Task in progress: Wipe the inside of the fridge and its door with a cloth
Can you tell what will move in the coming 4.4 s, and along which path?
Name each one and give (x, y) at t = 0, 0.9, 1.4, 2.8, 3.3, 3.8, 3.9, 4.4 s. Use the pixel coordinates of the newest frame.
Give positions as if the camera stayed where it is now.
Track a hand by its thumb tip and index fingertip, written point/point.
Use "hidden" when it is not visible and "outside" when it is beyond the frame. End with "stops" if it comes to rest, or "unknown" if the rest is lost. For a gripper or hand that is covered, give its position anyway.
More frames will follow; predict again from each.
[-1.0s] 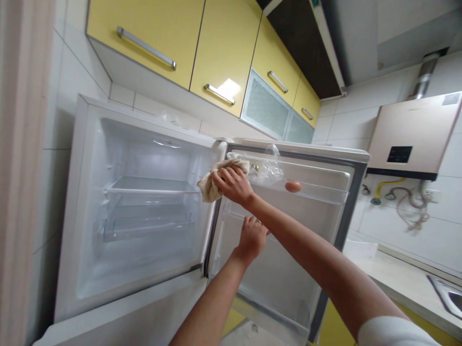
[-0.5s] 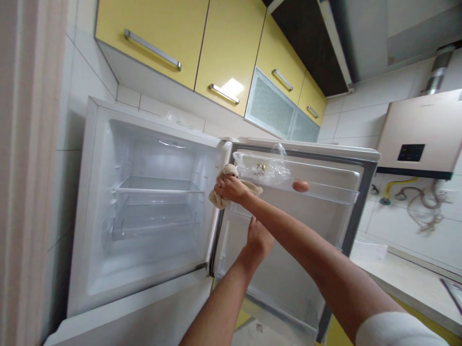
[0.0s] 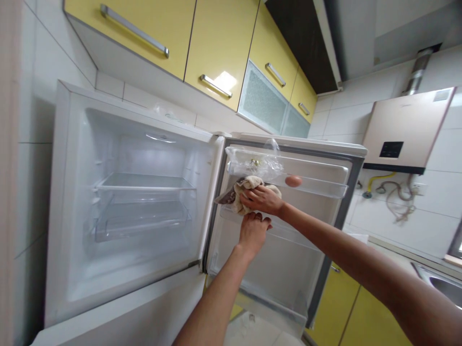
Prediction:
beige cleaning cloth: (247, 193) (336, 214) (355, 191) (340, 162) (339, 160) (343, 165) (366, 164) (428, 171)
right hand: (246, 200)/(241, 197) (343, 218)/(334, 210) (355, 187)/(355, 173) (334, 156)/(327, 150) (330, 155)/(327, 152) (339, 157)/(337, 151) (356, 152)/(356, 147) (403, 156)/(407, 137)

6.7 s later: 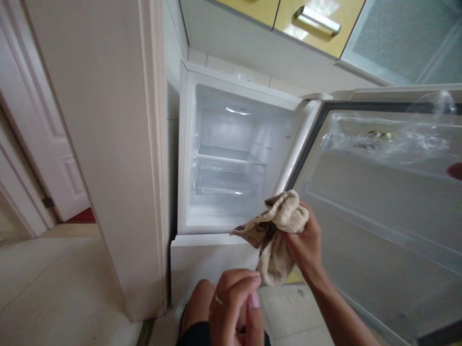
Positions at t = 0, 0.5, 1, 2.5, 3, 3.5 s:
beige cleaning cloth: (278, 229) (226, 209) (212, 216) hidden hidden hidden
left hand: (245, 291)/(255, 279) (235, 250)/(220, 218) (235, 226)/(221, 208) unknown
right hand: (280, 219)/(287, 201) (225, 212)/(235, 192) (222, 250)/(222, 209) unknown

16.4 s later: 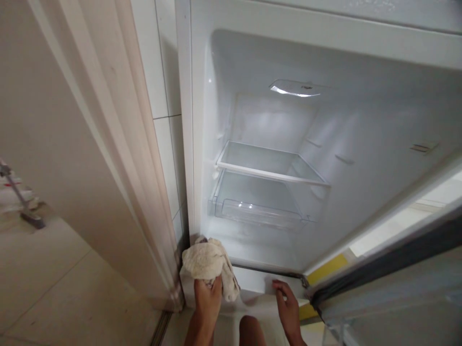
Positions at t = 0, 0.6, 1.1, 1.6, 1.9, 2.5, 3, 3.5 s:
beige cleaning cloth: (209, 264) (217, 280) (218, 291) (244, 298) (274, 309) (292, 315) (285, 345) (279, 334)
left hand: (223, 271)/(212, 269) (228, 290)/(224, 282) (236, 304)/(223, 282) (229, 338)/(239, 282) outside/(261, 302) outside/(247, 321) outside/(252, 310) outside/(270, 324)
right hand: (277, 288)/(272, 288) (263, 345)/(253, 333) outside/(251, 315) outside/(275, 278) (269, 329)/(299, 284) (304, 312)/(305, 289) (287, 321)/(288, 278) outside/(263, 297)

